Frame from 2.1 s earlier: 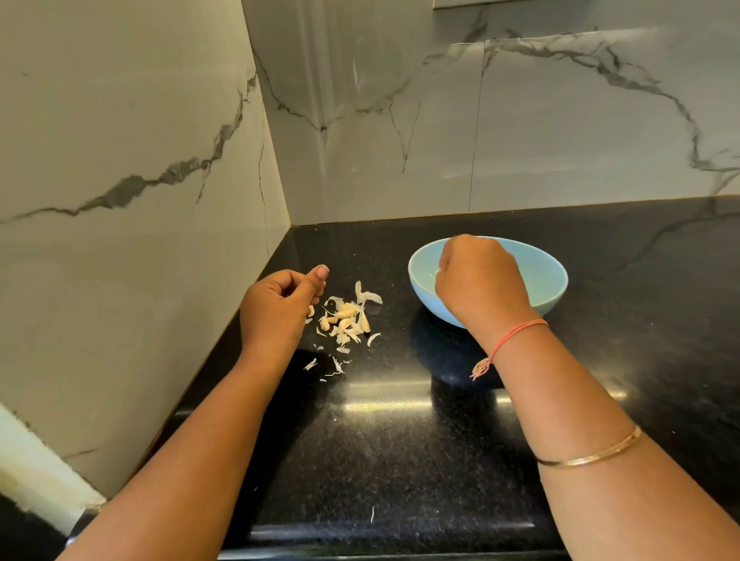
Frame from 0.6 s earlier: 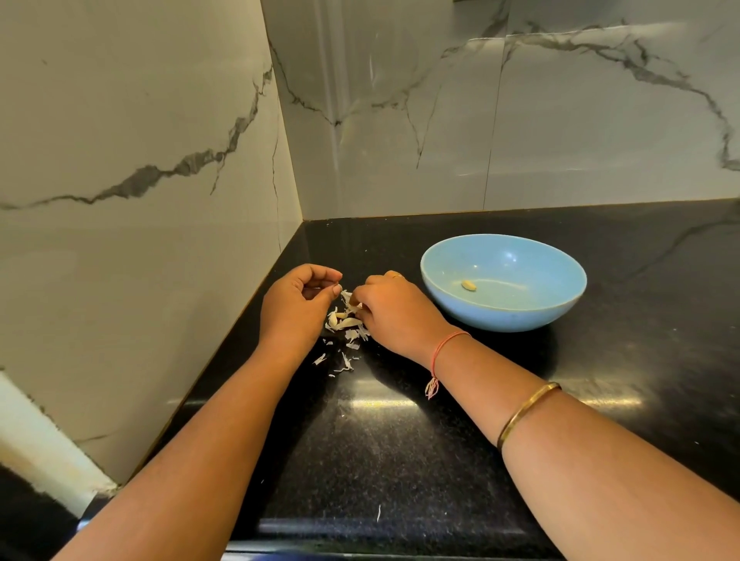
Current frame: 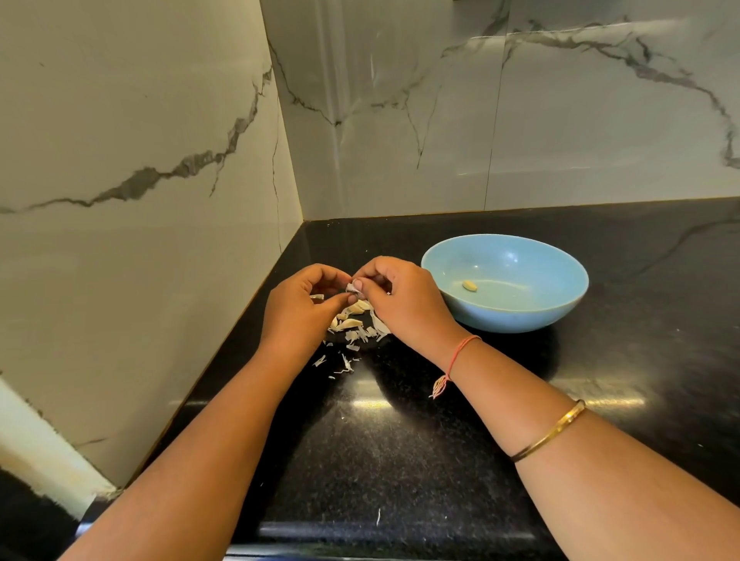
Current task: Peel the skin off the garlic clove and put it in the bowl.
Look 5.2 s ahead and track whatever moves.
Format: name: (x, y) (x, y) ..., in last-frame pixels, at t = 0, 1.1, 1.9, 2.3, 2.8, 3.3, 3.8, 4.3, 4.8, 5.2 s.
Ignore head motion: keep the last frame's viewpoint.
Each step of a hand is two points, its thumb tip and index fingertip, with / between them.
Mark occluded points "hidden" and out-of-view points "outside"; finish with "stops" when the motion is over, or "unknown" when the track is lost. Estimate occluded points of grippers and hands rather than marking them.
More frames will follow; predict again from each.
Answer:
garlic clove: (353, 288) (355, 288) (353, 281) (354, 281) (358, 287) (355, 275) (334, 260) (318, 258) (350, 271) (360, 278)
left hand: (359, 293)/(357, 281) (359, 292)/(359, 285) (357, 286)/(358, 274) (353, 284)/(357, 274) (359, 295)/(361, 285) (358, 283)/(357, 272) (337, 269)/(340, 257) (318, 261)/(323, 249) (348, 279)/(353, 264) (360, 282)/(364, 270)
right hand: (357, 274)/(352, 277) (360, 273)/(359, 281) (361, 273)/(353, 274) (359, 280)/(351, 284) (361, 285)/(363, 292) (363, 277)/(356, 281) (361, 275)/(358, 280) (367, 278)/(365, 296) (371, 269)/(362, 272) (367, 266)/(360, 270)

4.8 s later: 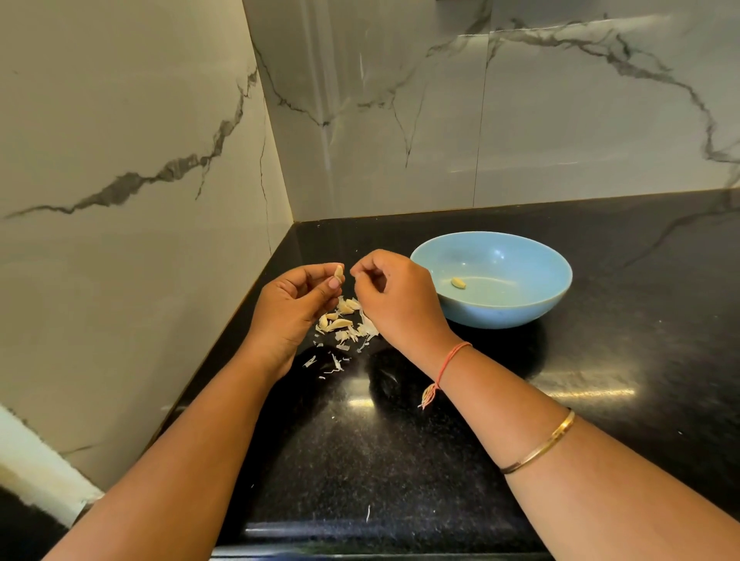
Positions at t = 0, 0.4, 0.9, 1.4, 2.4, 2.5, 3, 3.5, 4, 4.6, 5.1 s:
garlic clove: (339, 272) (349, 278) (350, 281) (348, 275) (343, 272) (343, 273) (336, 276) (340, 286) (338, 285) (334, 283) (343, 289)
left hand: (337, 280)/(341, 264) (348, 283)/(352, 270) (346, 288)/(354, 275) (344, 282)/(354, 274) (337, 281)/(340, 267) (337, 280)/(341, 267) (330, 276)/(334, 263) (334, 276)/(340, 264) (334, 275)/(340, 263) (328, 274)/(330, 263) (338, 282)/(340, 271)
right hand: (359, 269)/(350, 272) (355, 266)/(348, 271) (359, 267)/(349, 273) (358, 265)/(353, 273) (354, 267)/(346, 260) (348, 270)/(343, 265) (340, 277)/(337, 282) (344, 276)/(345, 285) (364, 258)/(362, 263) (342, 279)/(340, 285) (346, 279)/(352, 286)

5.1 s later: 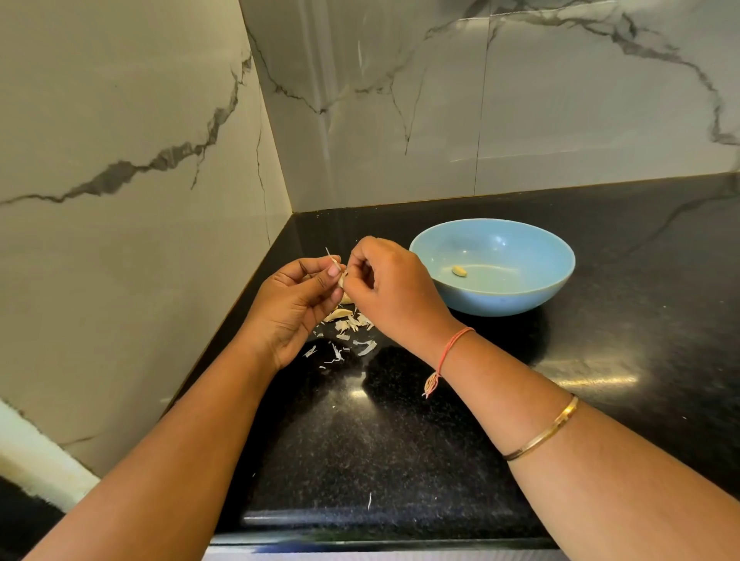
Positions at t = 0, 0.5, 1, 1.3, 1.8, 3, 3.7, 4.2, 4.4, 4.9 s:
left hand: (337, 270)/(339, 260) (339, 274)/(341, 263) (322, 263)/(325, 252) (327, 265)/(330, 254) (329, 266)/(331, 257) (325, 264)/(327, 252) (327, 267)/(327, 254) (333, 269)/(333, 258) stops
right hand: (345, 267)/(351, 275) (363, 248)/(365, 254) (338, 274)/(342, 280) (339, 273)/(341, 277) (347, 268)/(344, 275) (343, 268)/(340, 271) (342, 271)/(342, 277) (345, 274)/(350, 284) (349, 267)/(354, 279) (361, 252)/(360, 257)

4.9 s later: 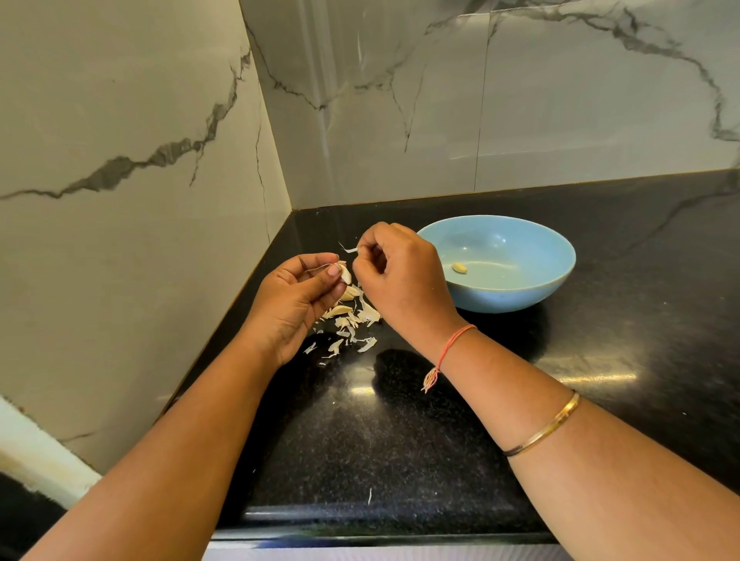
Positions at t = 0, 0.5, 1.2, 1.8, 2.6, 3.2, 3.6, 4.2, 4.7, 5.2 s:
garlic clove: (345, 273) (333, 261) (348, 268) (342, 260) (342, 260) (343, 257) (344, 259) (345, 255) (335, 257) (339, 264)
left hand: (337, 269)/(337, 257) (323, 259)/(322, 247) (342, 265)/(344, 256) (317, 250)/(327, 247) (332, 260)/(339, 261) (324, 255)/(331, 252) (336, 258)/(340, 253) (330, 269)/(333, 245) (324, 250)/(330, 246) (334, 254)/(336, 260)
right hand: (361, 248)/(360, 254) (355, 272)/(355, 268) (345, 262)/(347, 263) (345, 260)/(346, 258) (349, 257)/(342, 259) (356, 254)/(341, 266) (354, 254)/(342, 265) (356, 253)/(342, 265) (356, 259)/(343, 248) (351, 261)/(350, 268)

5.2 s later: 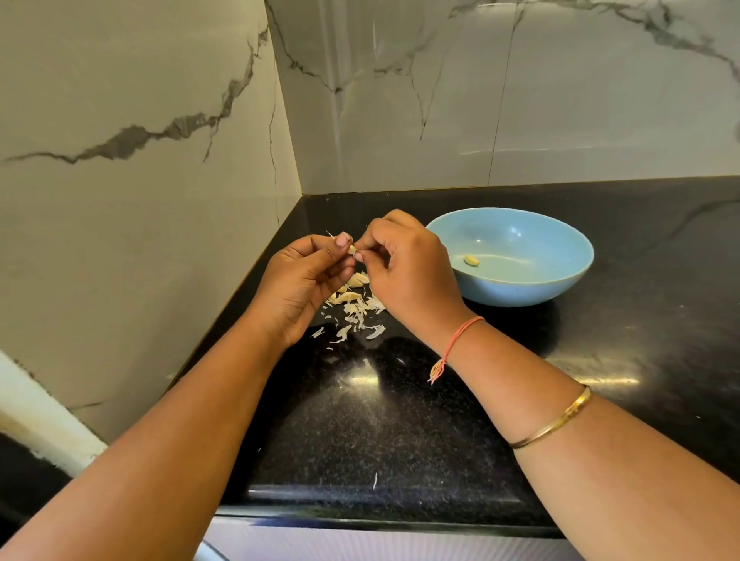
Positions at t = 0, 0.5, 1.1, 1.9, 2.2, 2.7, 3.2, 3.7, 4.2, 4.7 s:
right hand: (364, 247)/(362, 253) (372, 240)/(365, 243) (356, 246)/(356, 254) (356, 247)/(363, 258) (369, 234)/(371, 242) (365, 264)/(359, 253) (347, 249)/(351, 250) (356, 246)/(357, 252) (358, 239)/(363, 226) (354, 250)/(359, 236)

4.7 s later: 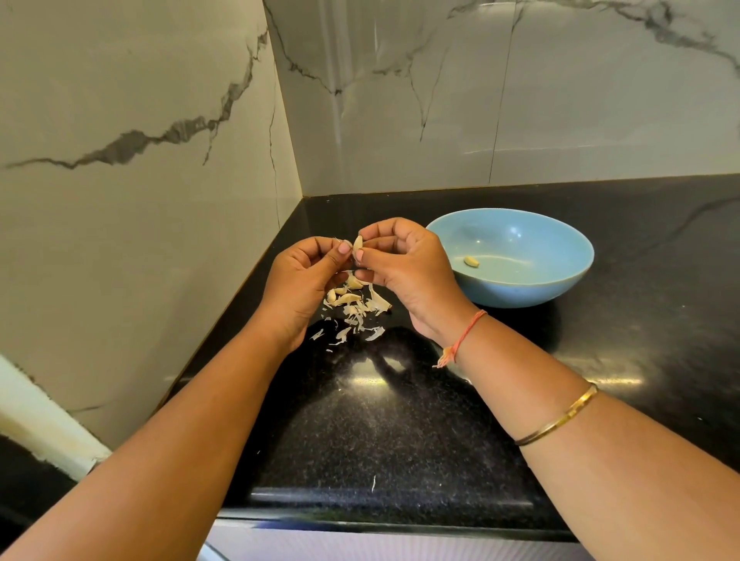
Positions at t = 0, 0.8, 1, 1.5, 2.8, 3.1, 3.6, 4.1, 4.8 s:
garlic clove: (357, 244) (355, 247) (351, 248) (348, 252) (350, 244) (348, 237) (346, 244) (341, 247) (348, 238)
left hand: (346, 245)/(354, 246) (349, 239)/(353, 242) (344, 242)/(349, 242) (340, 237)/(354, 244) (338, 243)/(347, 244) (336, 238)/(351, 233) (337, 234)/(356, 232) (331, 232)/(338, 231) (311, 220)/(319, 230)
right hand: (353, 252)/(358, 238) (353, 254)/(356, 236) (346, 255)/(354, 241) (342, 258)/(351, 257) (347, 252)/(347, 256) (353, 245)/(344, 252) (349, 230)/(335, 263) (358, 262)/(339, 260) (360, 236)/(349, 264)

